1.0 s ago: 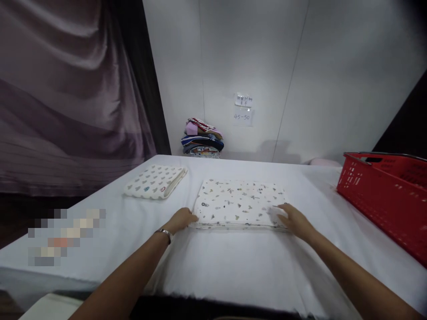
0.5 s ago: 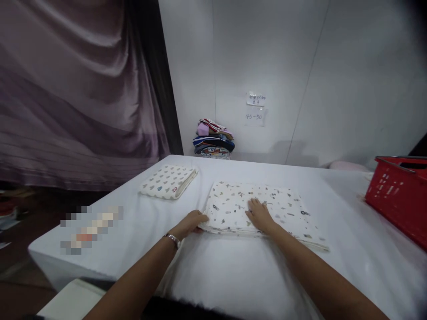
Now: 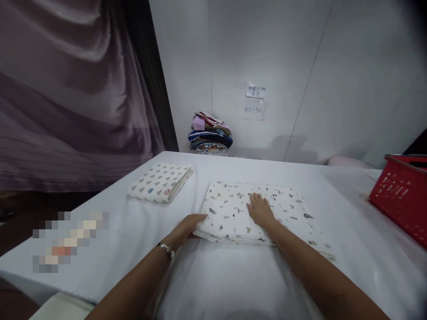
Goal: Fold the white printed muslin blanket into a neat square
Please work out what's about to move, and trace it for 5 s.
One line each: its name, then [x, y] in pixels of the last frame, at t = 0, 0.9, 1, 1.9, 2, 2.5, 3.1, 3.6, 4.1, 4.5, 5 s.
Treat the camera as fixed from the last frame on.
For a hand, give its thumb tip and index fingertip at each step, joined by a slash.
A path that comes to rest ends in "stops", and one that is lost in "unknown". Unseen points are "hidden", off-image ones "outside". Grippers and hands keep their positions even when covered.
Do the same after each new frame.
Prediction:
white printed muslin blanket: [257, 212] [285, 210] [286, 210] [258, 213] [256, 214] [253, 215] [254, 218] [258, 154] [259, 212] [258, 218] [257, 218]
left hand: [210, 214]/[207, 220] [321, 224]/[313, 233] [313, 221]/[311, 227] [192, 200]/[207, 203] [192, 201]/[201, 205] [220, 189]/[223, 182] [220, 185]/[221, 183] [212, 131]/[212, 132] [214, 230]/[218, 231] [210, 232]/[213, 220] [213, 206]/[209, 208]
right hand: [249, 204]/[251, 195] [314, 202]/[298, 205] [313, 201]/[295, 202] [196, 202]/[199, 196] [198, 204]/[202, 199] [284, 192]/[277, 183] [290, 192]/[283, 187] [316, 138]/[318, 142] [327, 248]/[309, 240] [311, 242]/[299, 228] [262, 192]/[263, 187]

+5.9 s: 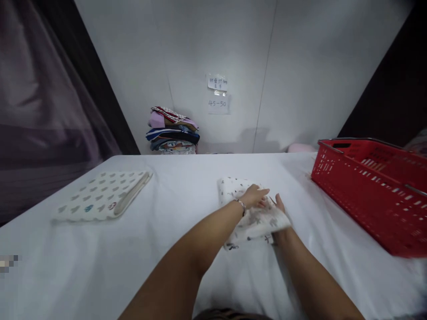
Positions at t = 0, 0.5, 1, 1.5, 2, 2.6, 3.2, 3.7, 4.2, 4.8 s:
white printed muslin blanket: [251, 212] [250, 211] [251, 211] [251, 211] [251, 207] [249, 206] [233, 211] [217, 212] stops
left hand: [267, 190]/[261, 189] [252, 215]/[249, 205] [251, 212]/[247, 202] [252, 213]/[248, 204] [244, 244]/[249, 228] [225, 236]/[237, 225] [200, 211]/[197, 205] [188, 193]/[189, 186] [250, 224]/[247, 221] [247, 218]/[246, 219]
right hand: [275, 189]/[255, 191] [259, 194]/[257, 188] [262, 195]/[268, 186] [272, 212]/[279, 202] [281, 217]/[282, 207] [274, 225]/[281, 211] [272, 192]/[272, 188] [257, 210]/[259, 207] [257, 212]/[261, 221] [257, 221]/[261, 224]

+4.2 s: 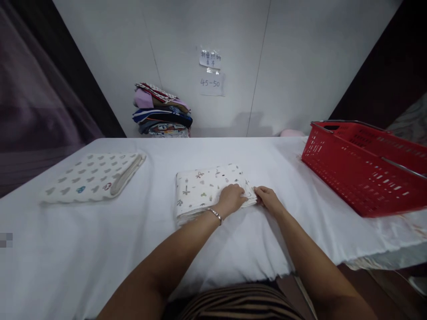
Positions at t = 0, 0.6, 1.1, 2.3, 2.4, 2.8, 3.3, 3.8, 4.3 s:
left hand: [247, 198]/[243, 196] [244, 193]/[242, 194] [249, 201]/[248, 200] [187, 218]/[183, 204] [186, 219]/[183, 204] [185, 214]/[184, 204] [179, 218]/[181, 204] stops
right hand: [253, 187]/[256, 195] [253, 194]/[256, 197] [254, 193]/[257, 198] [253, 192]/[258, 198] [253, 191]/[259, 197] [253, 190]/[258, 196] [249, 190]/[255, 196] [247, 194]/[253, 198] [245, 200]/[251, 204]

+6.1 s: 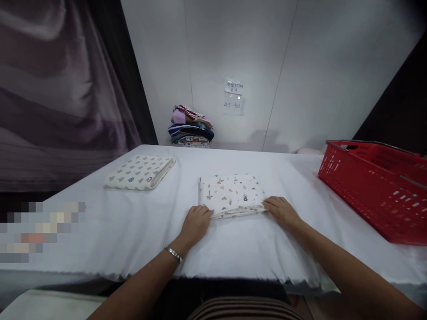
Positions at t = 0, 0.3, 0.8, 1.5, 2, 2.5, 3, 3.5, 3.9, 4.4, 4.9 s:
left hand: [208, 216]/[213, 214] [214, 204]/[215, 205] [226, 201]/[222, 193] [221, 185]/[214, 179] [223, 189]/[217, 180] [225, 208]/[226, 201] [227, 209]/[228, 209] stops
right hand: [269, 208]/[261, 205] [262, 208]/[256, 200] [242, 200]/[240, 192] [240, 184]/[244, 177] [241, 189]/[242, 181] [258, 197]/[253, 194] [262, 206]/[255, 205] [264, 203]/[260, 205] [267, 208]/[261, 208] [266, 207]/[261, 207] [268, 211]/[262, 209]

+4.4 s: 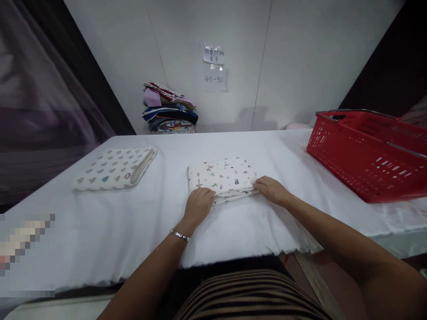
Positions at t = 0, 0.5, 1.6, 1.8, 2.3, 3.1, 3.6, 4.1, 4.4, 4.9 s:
left hand: [216, 197]/[217, 195] [217, 199]/[217, 197] [217, 200]/[217, 197] [216, 199]/[217, 197] [213, 201]/[217, 197] [206, 203]/[209, 198] [197, 204]/[201, 198] [235, 205]/[232, 187] [235, 207]/[231, 189] [216, 189]/[210, 178]

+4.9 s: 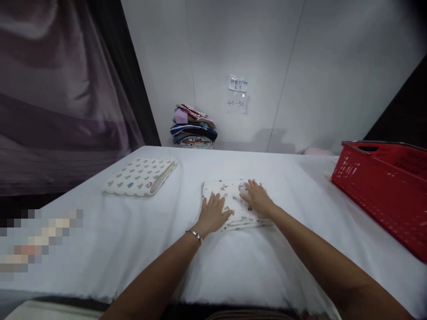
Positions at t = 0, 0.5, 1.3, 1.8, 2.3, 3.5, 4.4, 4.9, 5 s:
left hand: [230, 210]/[224, 197] [229, 191]/[220, 183] [225, 189]/[217, 182] [232, 211]/[227, 196] [232, 208]/[227, 196] [249, 217]/[248, 214] [263, 222]/[261, 226] [261, 218]/[261, 220] [262, 219]/[262, 221]
right hand: [243, 197]/[245, 187] [246, 195]/[250, 186] [226, 196]/[229, 185] [239, 189]/[244, 180] unknown

